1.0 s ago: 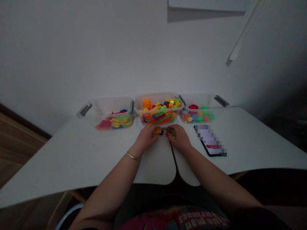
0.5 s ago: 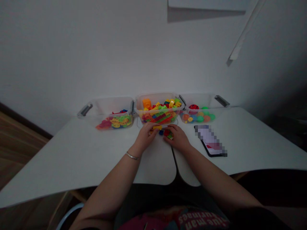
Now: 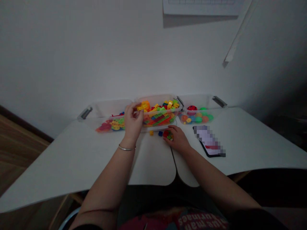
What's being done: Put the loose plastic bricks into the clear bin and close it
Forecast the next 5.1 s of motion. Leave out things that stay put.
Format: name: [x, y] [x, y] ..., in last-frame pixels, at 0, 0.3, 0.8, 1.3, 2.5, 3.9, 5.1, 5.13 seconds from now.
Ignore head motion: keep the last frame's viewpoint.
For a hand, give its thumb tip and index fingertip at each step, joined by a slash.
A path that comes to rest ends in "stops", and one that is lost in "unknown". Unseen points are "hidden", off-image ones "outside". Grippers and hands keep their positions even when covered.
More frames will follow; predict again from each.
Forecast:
long yellow brick: [141, 108] [149, 109] hidden hidden hidden hidden hidden hidden
small yellow brick: [152, 134] [152, 134] [152, 134] hidden [144, 109] hidden hidden hidden
left hand: [142, 112]/[142, 105] [145, 110]/[151, 108] [148, 109]/[148, 113] [156, 134]/[158, 134] [144, 109]/[147, 109] [160, 135]/[162, 133] [149, 108]/[149, 111] [149, 108]/[149, 112]
right hand: [165, 138]/[165, 130] [168, 134]/[167, 130] [173, 130]/[171, 127] stops

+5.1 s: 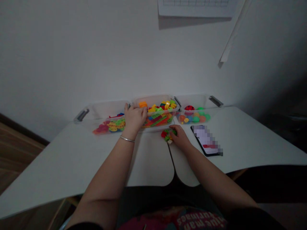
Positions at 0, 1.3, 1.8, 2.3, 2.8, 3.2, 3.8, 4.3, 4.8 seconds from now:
red brick: [164, 135] [162, 136] [166, 135] [172, 107] [158, 110] stops
green brick: [167, 138] [167, 138] [167, 138] [167, 138] [167, 138] [167, 138] [166, 138] [168, 137] [174, 118]
left hand: [146, 109]/[146, 112] [160, 139]/[161, 138] [162, 139]/[164, 138] [157, 137]/[163, 136] stops
right hand: [171, 132]/[169, 128] [171, 133]/[168, 129] [163, 138]/[161, 133] [172, 109]/[167, 106] [160, 114]/[161, 108] [168, 115]/[165, 108] [167, 142]/[163, 137] [170, 138]/[167, 136] [174, 120]/[176, 120]

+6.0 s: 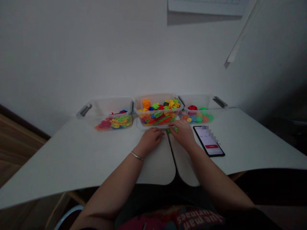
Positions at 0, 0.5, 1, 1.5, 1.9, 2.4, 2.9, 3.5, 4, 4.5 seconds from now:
green brick: [169, 131] [170, 131] [176, 129] [176, 104] [166, 109] hidden hidden hidden hidden hidden
yellow square brick: [175, 135] [175, 135] [175, 135] [175, 135] [175, 135] [175, 135] [176, 133] [176, 129] [167, 134] [167, 134]
small white brick: [173, 139] [173, 139] [173, 139] [173, 139] [173, 139] [173, 139] [176, 137] [175, 134] [168, 138] [164, 139]
left hand: [161, 137]/[164, 135] [161, 137]/[164, 135] [161, 137]/[164, 135] [160, 137]/[163, 135] [160, 137]/[164, 135] [160, 137]/[164, 135] [160, 137]/[164, 135] [164, 136]/[167, 131] [170, 138]/[169, 132] [166, 136]/[168, 134]
right hand: [171, 127]/[169, 126] [169, 132]/[171, 131] [173, 129]/[172, 128] [175, 106]/[174, 104] [169, 113]/[167, 109] [181, 120]/[180, 116] [176, 138]/[176, 131] [173, 135]/[175, 127] [165, 139]/[164, 129] [169, 137]/[167, 134]

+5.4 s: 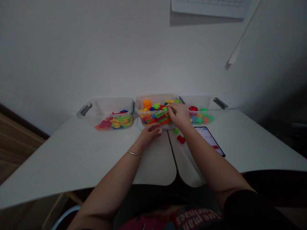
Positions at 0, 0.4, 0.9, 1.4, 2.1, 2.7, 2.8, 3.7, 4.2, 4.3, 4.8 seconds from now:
small white brick: [160, 130] [160, 129] [161, 130] [164, 136] [181, 106] [173, 107] stops
green brick: [177, 131] [177, 131] [177, 131] [177, 131] [177, 131] [177, 131] [177, 131] [178, 132] [178, 133] [177, 133] [182, 108]
left hand: [161, 129]/[160, 125] [160, 128]/[159, 124] [162, 129]/[160, 125] [165, 133]/[163, 127] [157, 132]/[160, 130] [157, 133]/[160, 132] stops
right hand: [169, 108]/[166, 108] [166, 115]/[166, 105] [164, 131]/[162, 123] [163, 137]/[159, 130] [182, 106]/[179, 105] [175, 109]/[172, 111] [174, 110]/[172, 111] [177, 134]/[175, 129] [177, 135]/[175, 132] [177, 134]/[175, 132] [182, 111]/[182, 107]

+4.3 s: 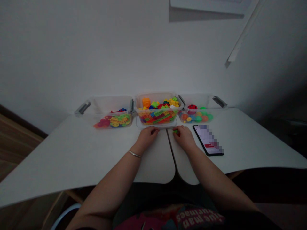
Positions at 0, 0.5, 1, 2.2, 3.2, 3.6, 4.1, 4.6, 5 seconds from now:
green brick: [176, 132] [180, 106] [165, 109] hidden hidden hidden hidden hidden hidden
red rectangular brick: [180, 137] [180, 137] [180, 137] hidden [189, 119] [174, 103] [169, 105] stops
right hand: [175, 133]/[173, 131] [181, 109]/[180, 106] [166, 110]/[164, 107] [179, 133]/[181, 128] [186, 118]/[184, 114] [173, 105]/[170, 101] [165, 112]/[166, 99] [179, 118]/[182, 104] [180, 134]/[180, 128]

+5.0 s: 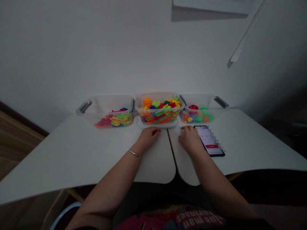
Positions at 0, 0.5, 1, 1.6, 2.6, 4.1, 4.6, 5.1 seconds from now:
green brick: [184, 133] [182, 130] [180, 126] [173, 110] hidden hidden hidden hidden
clear bin of colorful bricks: [160, 109] [160, 109] [160, 109] [160, 109] [160, 109] [159, 109] [160, 109] [165, 114]
left hand: [158, 132]/[161, 132] [159, 132]/[161, 132] [157, 132]/[160, 131] [157, 132]/[160, 132] [147, 122]/[145, 111] [148, 119]/[136, 109] [149, 121]/[142, 110] [139, 125]/[136, 122]
right hand: [181, 134]/[181, 128] [182, 135]/[176, 131] [179, 128]/[176, 124] [172, 112]/[172, 102] [177, 116]/[181, 103] [181, 108]/[178, 107] [180, 106]/[177, 108] [190, 116]/[191, 117]

